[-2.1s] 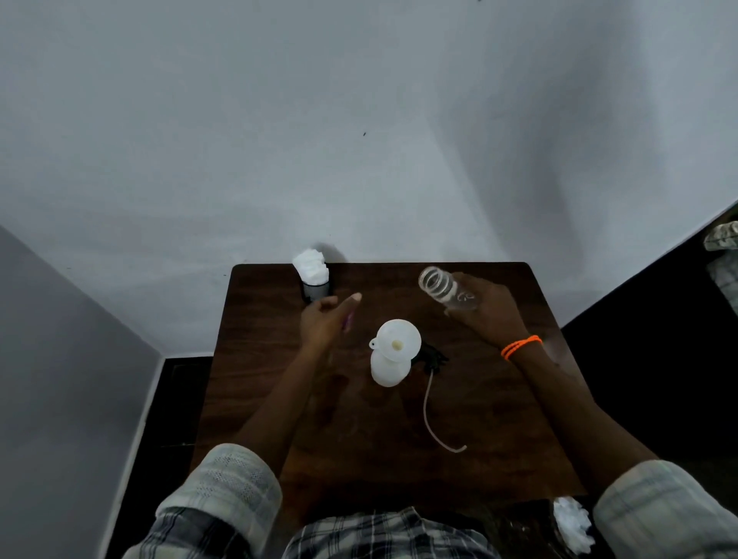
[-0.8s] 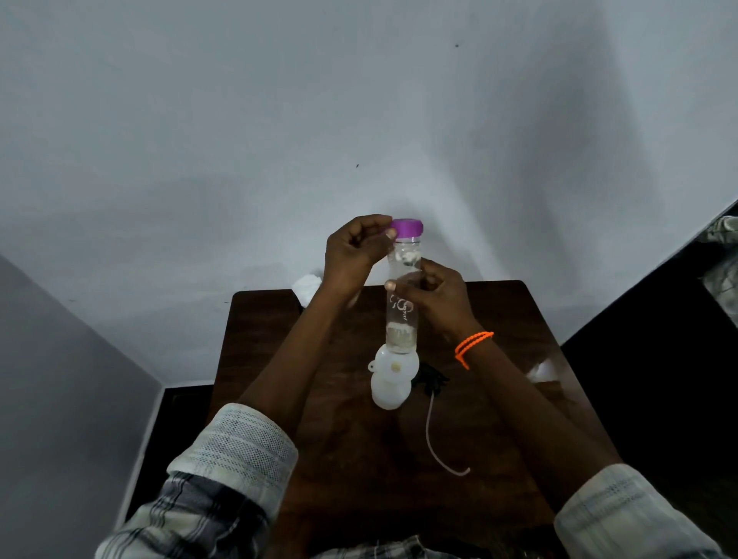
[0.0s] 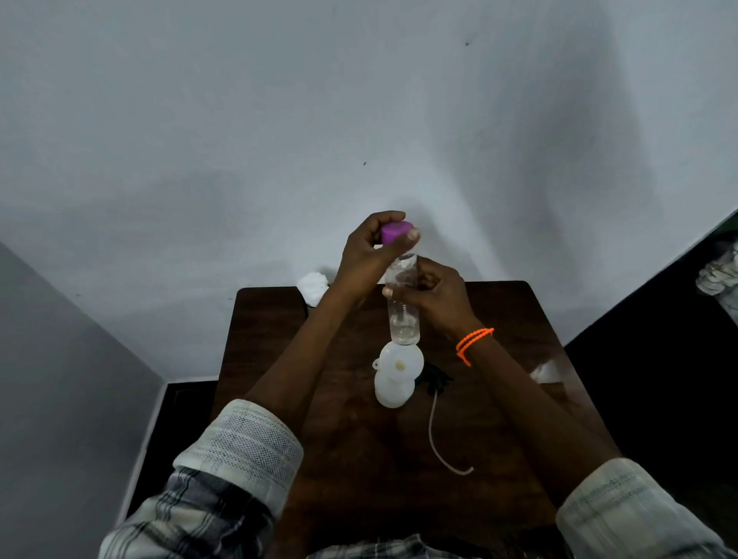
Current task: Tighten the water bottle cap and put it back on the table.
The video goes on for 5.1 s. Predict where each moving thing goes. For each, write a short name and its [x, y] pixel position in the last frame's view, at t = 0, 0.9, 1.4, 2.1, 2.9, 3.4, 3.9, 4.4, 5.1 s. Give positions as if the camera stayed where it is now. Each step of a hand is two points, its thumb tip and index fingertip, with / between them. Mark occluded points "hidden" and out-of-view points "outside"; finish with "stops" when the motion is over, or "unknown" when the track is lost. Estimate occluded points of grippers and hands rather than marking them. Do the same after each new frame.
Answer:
clear water bottle: [402, 294] [404, 288] [399, 291] [402, 289] [400, 289] [402, 288] [399, 286] [398, 288] [371, 296]
purple bottle cap: [397, 233] [391, 233] [392, 227] [403, 229] [404, 230] [410, 227] [410, 224] [407, 226] [374, 261]
left hand: [413, 232]/[402, 222] [411, 239]/[392, 222] [402, 236]/[384, 225] [398, 234]/[383, 221] [411, 237]/[404, 230] [422, 243]/[404, 226] [415, 232]/[396, 218] [387, 228]/[399, 225] [360, 265]/[369, 258]
right hand: [386, 288]/[397, 272] [383, 287]/[397, 266] [380, 282]/[393, 264] [387, 284]/[397, 263] [390, 283]/[400, 265] [390, 281]/[401, 264] [390, 276]/[399, 258] [391, 280]/[396, 264] [366, 287]/[370, 268]

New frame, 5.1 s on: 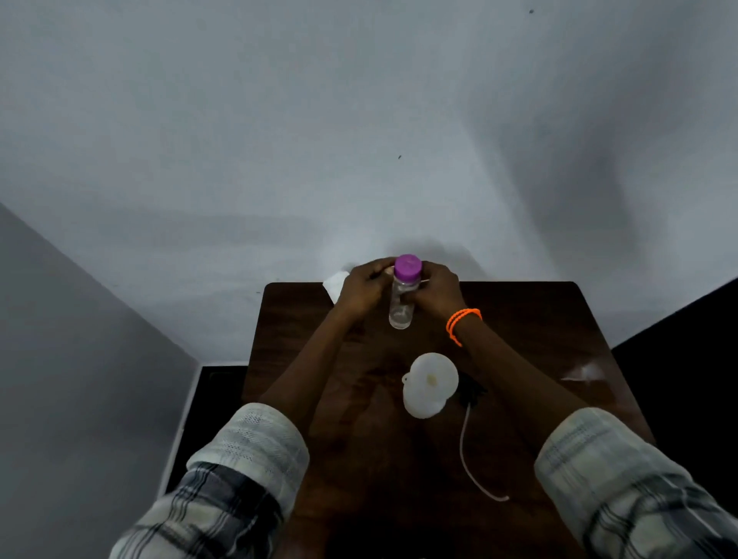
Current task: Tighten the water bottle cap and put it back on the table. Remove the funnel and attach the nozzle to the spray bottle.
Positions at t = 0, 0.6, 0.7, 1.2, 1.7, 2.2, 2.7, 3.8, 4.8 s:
clear water bottle: [402, 302] [389, 298] stops
purple bottle cap: [407, 267] [395, 269] stops
white plastic funnel: [432, 377] [432, 377] [432, 377] [432, 377] [432, 377] [435, 373] [435, 375] [424, 320] [420, 310]
left hand: [392, 272]/[401, 263] [394, 273]/[386, 271] [391, 276]/[384, 272] [380, 286]/[375, 281] [403, 346]/[404, 360] [408, 373]/[408, 368] [410, 372]/[409, 374] [409, 328]/[407, 327] [422, 332]/[416, 331]
right hand: [397, 296]/[403, 273] [390, 288]/[394, 273] [389, 290]/[393, 275] [394, 295]/[405, 274] [436, 335]/[441, 340] [455, 366]/[455, 362] [455, 368]/[455, 363] [445, 322]/[440, 318] [428, 324]/[429, 307]

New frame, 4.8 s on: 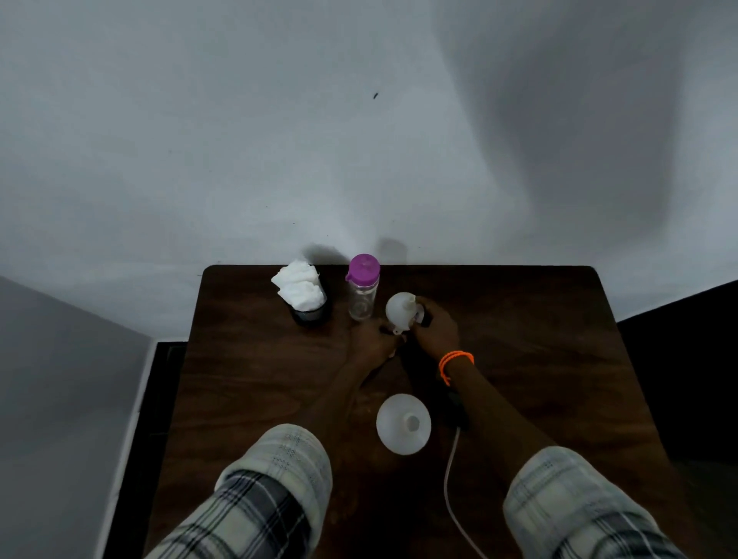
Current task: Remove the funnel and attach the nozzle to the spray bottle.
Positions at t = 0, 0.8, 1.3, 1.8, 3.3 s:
white spray bottle: [404, 424] [404, 424] [411, 422] [401, 430] [371, 424]
black spray nozzle with tube: [457, 411] [454, 403] [463, 405] [551, 389] [538, 369]
left hand: [405, 340]/[397, 338] [377, 422]/[376, 398] [424, 469]/[399, 385] [425, 481]/[403, 412] [386, 480]/[366, 404]
right hand: [413, 327]/[416, 304] [452, 399]/[468, 416] [456, 425]/[472, 415] [547, 399]/[552, 396] [539, 411]/[548, 367]

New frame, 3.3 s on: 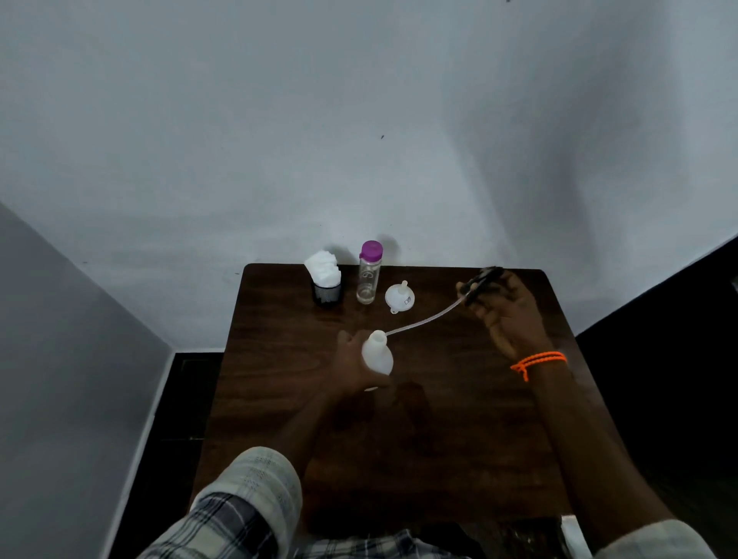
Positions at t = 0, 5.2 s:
white spray bottle: [377, 358] [397, 349]
black spray nozzle with tube: [481, 284] [398, 313]
left hand: [389, 385]/[374, 336] [406, 372]/[389, 325]
right hand: [477, 291]/[483, 275] [385, 333]/[404, 312]

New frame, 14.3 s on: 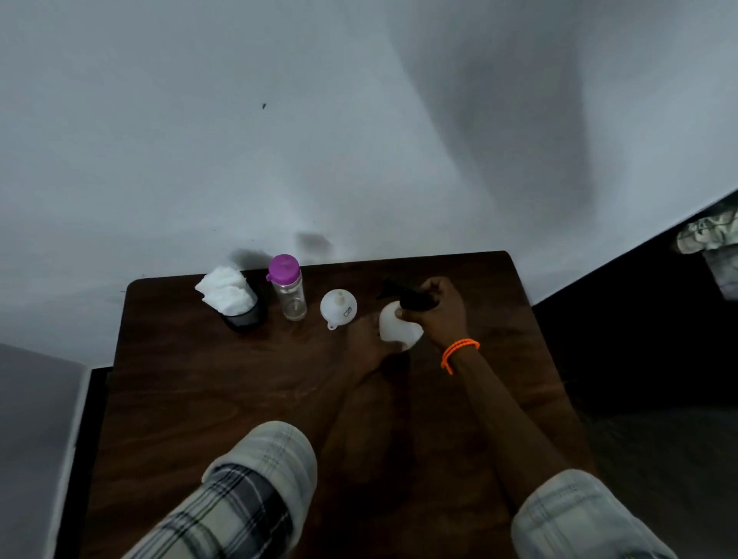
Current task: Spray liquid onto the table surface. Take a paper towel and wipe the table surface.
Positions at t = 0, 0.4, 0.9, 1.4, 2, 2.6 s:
white spray bottle: [399, 327] [400, 304] [399, 299] stops
black spray nozzle with tube: [409, 297] [415, 280] [416, 273] stops
left hand: [400, 343]/[386, 319] [399, 320]/[384, 299] [398, 316]/[389, 298] [351, 329]/[340, 320] [217, 317]/[213, 314] [220, 315]/[217, 311]
right hand: [398, 317]/[422, 296] [401, 298]/[422, 279] [403, 292]/[421, 273] [402, 306]/[422, 311] [238, 318]/[240, 321] [231, 320]/[229, 319]

